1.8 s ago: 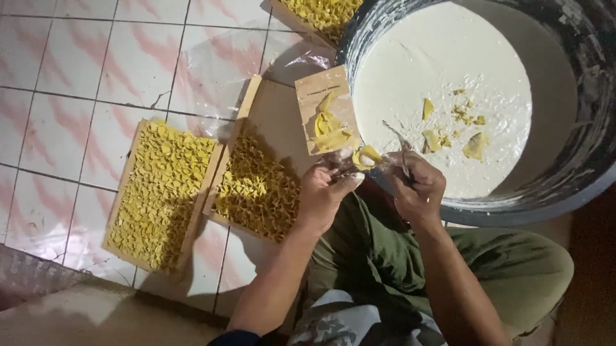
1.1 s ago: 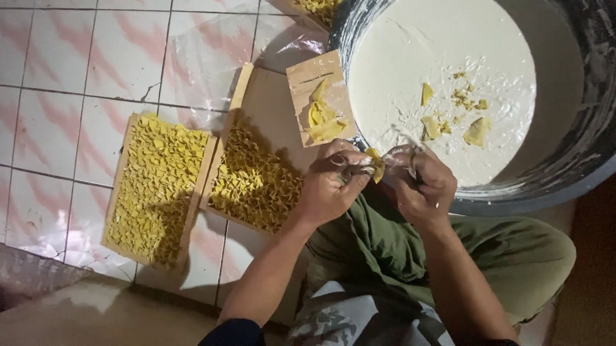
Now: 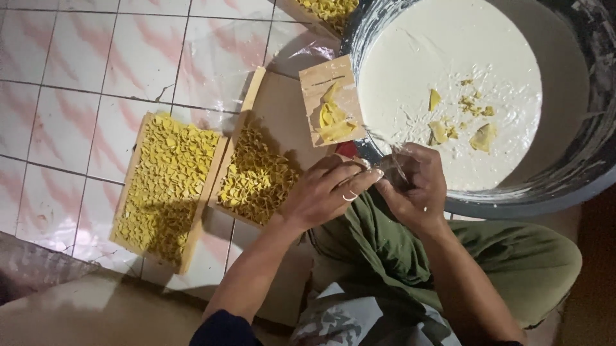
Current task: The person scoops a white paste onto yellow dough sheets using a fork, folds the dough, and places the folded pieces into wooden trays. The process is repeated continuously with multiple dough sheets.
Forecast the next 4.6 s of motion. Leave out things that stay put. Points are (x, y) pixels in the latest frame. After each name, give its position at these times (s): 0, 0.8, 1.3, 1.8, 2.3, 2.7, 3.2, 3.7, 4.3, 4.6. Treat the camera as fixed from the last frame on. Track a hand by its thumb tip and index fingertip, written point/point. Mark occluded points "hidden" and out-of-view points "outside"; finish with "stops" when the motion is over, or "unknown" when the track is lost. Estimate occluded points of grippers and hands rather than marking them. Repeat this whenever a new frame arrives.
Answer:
metal fork: (396, 159) (452, 142) (467, 147) (468, 152) (447, 130) (380, 95) (365, 76) (357, 84) (348, 63) (394, 77)
folded yellow dough piece: (305, 149) (227, 128) hidden hidden hidden hidden hidden hidden hidden hidden
torn yellow dough scraps: (334, 118) (334, 118) (334, 118) (334, 118) (331, 125) (323, 120) (341, 127) (347, 116) (332, 108) (333, 104)
left hand: (356, 178)/(376, 175) (224, 135)/(221, 123) (246, 119)/(252, 114) (245, 126)/(249, 128) (317, 116)/(314, 118) (314, 108)/(313, 107) (336, 110)/(334, 107) (337, 121)/(343, 89) (322, 102)/(313, 89) (347, 147)/(343, 120)
right hand: (375, 178)/(404, 149) (439, 170)/(458, 153) (449, 173)/(470, 156) (448, 182)/(471, 163) (433, 156)/(437, 147) (374, 126)/(379, 114) (359, 110)/(361, 99) (345, 115)/(350, 117) (347, 90)/(344, 85) (386, 108)/(383, 104)

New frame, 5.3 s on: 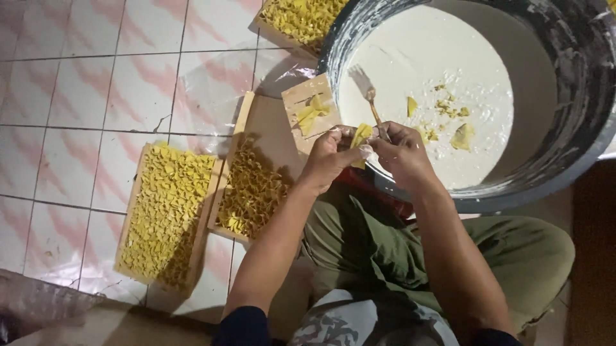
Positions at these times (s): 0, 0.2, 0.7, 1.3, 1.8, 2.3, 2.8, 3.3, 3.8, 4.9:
metal fork: (372, 100) (389, 98) (402, 99) (409, 101) (356, 107) (409, 99) (398, 101) (407, 110) (434, 88) (448, 97)
torn yellow dough scraps: (361, 140) (375, 145) (392, 150) (393, 149) (358, 145) (402, 155) (389, 147) (400, 147) (398, 138) (397, 151)
left hand: (372, 147)/(364, 136) (374, 142)/(371, 139) (348, 140)/(346, 133) (314, 121)/(307, 114) (343, 127)/(337, 114) (356, 115)/(358, 102) (382, 129)/(367, 104) (388, 145)/(382, 128) (394, 147)/(391, 136) (394, 148)/(394, 139)
right hand: (366, 141)/(368, 138) (384, 144)/(387, 139) (397, 143)/(399, 138) (404, 145)/(401, 137) (367, 142)/(365, 136) (403, 139)/(405, 134) (391, 136)/(394, 142) (407, 148)/(410, 148) (406, 136)/(422, 126) (434, 128)/(431, 128)

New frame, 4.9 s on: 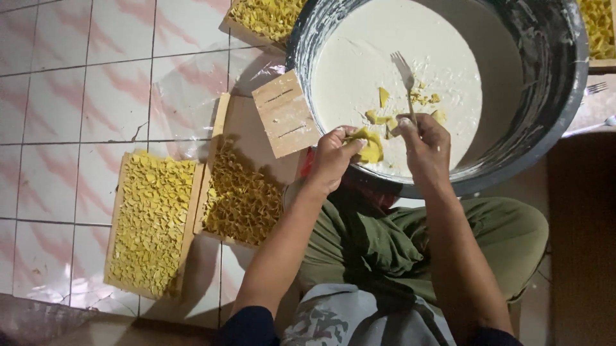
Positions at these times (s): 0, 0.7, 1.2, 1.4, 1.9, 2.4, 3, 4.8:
metal fork: (409, 88) (450, 105) (455, 105) (466, 101) (458, 102) (458, 106) (459, 108) (455, 106)
torn yellow dough scraps: (368, 144) (354, 88) (375, 95) (382, 98) (382, 93) (373, 82) hidden (394, 101)
left hand: (363, 143)/(363, 133) (367, 86)/(363, 118) (374, 85)/(381, 100) (378, 105)/(379, 92) (389, 95)/(395, 89) (385, 85)/(387, 86) (379, 79)/(384, 90) unknown
right hand: (399, 120)/(396, 120) (446, 135)/(441, 131) (449, 135)/(444, 128) (458, 135)/(451, 129) (455, 134)/(449, 129) (453, 140)/(447, 135) (450, 141)/(444, 135) (452, 140)/(442, 139)

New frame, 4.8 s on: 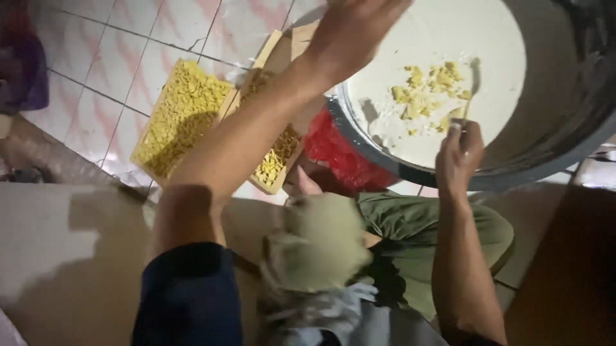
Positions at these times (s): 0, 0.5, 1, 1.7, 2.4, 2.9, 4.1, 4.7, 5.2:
metal fork: (472, 94) (465, 92) (459, 86) (433, 71) (388, 77) (385, 77) (393, 77) (401, 75) (404, 75)
right hand: (455, 128)/(447, 126) (447, 127)/(441, 124) (444, 121)/(440, 118) (422, 106)/(417, 100) (387, 104)/(382, 102) (383, 105)/(378, 104) (387, 106)/(384, 104) (394, 103)/(391, 102) (394, 102)/(390, 100)

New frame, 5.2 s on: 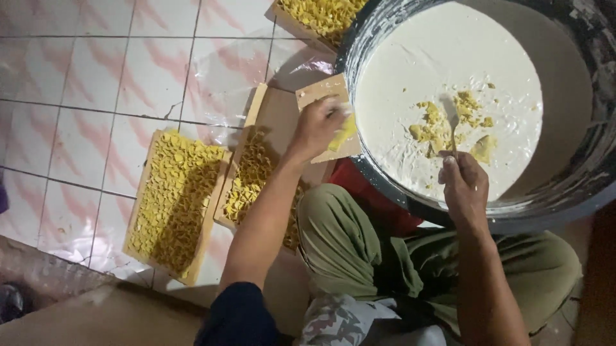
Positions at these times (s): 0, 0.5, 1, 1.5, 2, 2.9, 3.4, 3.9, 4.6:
metal fork: (453, 127) (450, 122) (341, 74) (448, 80) (447, 111) (445, 159) (481, 157) (523, 133) (506, 134)
stack of yellow dough sheets: (342, 130) (333, 116) stops
yellow dough sheet: hidden hidden (324, 113) (333, 119) (393, 120) (426, 137) (423, 130) (457, 166) (458, 174)
left hand: (346, 111)/(346, 112) (335, 130)/(328, 131) (311, 121)/(313, 116) (330, 121)/(325, 113) (395, 109)/(383, 113) (399, 119)/(404, 128) (402, 116)/(412, 120) (448, 175)/(445, 152) (450, 179)/(454, 166)
right hand: (450, 158)/(441, 154) (447, 155)/(437, 151) (342, 109)/(341, 115) (445, 122)/(437, 114) (468, 194)/(451, 188) (453, 187)/(456, 169) (490, 193)/(491, 179) (481, 168)/(491, 158) (463, 180)/(489, 153)

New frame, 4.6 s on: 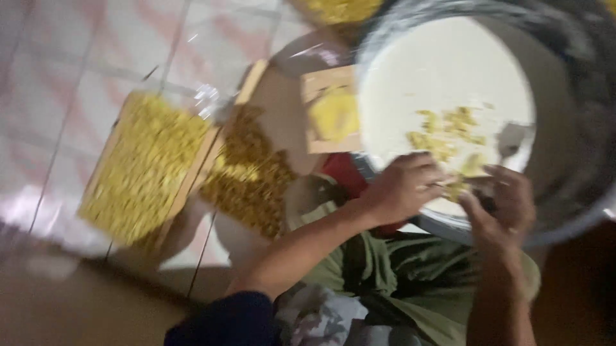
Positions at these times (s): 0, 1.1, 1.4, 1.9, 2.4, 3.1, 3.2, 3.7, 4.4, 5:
metal fork: (506, 156) (467, 159) (468, 166) (443, 152) (435, 156) (359, 79) (373, 83) (431, 186) (435, 180) (443, 169)
yellow dough sheet: hidden hidden hidden hidden hidden (288, 106) (288, 108) (377, 122) (382, 135) (431, 140)
left hand: (447, 191)/(453, 179) (249, 99)/(257, 98) (237, 110)/(243, 112) (341, 121)/(335, 119) (334, 121)/(329, 124) (269, 103)/(274, 105) (268, 96)/(276, 102) (371, 110)/(368, 108) (369, 120)/(371, 125) (412, 119)/(414, 123)
right hand: (458, 194)/(487, 171) (442, 182)/(453, 171) (442, 186)/(454, 176) (430, 180)/(435, 172) (426, 185)/(431, 174) (352, 113)/(348, 104) (371, 118)/(365, 107) (442, 202)/(429, 198) (458, 199)/(445, 187) (463, 204)/(457, 186)

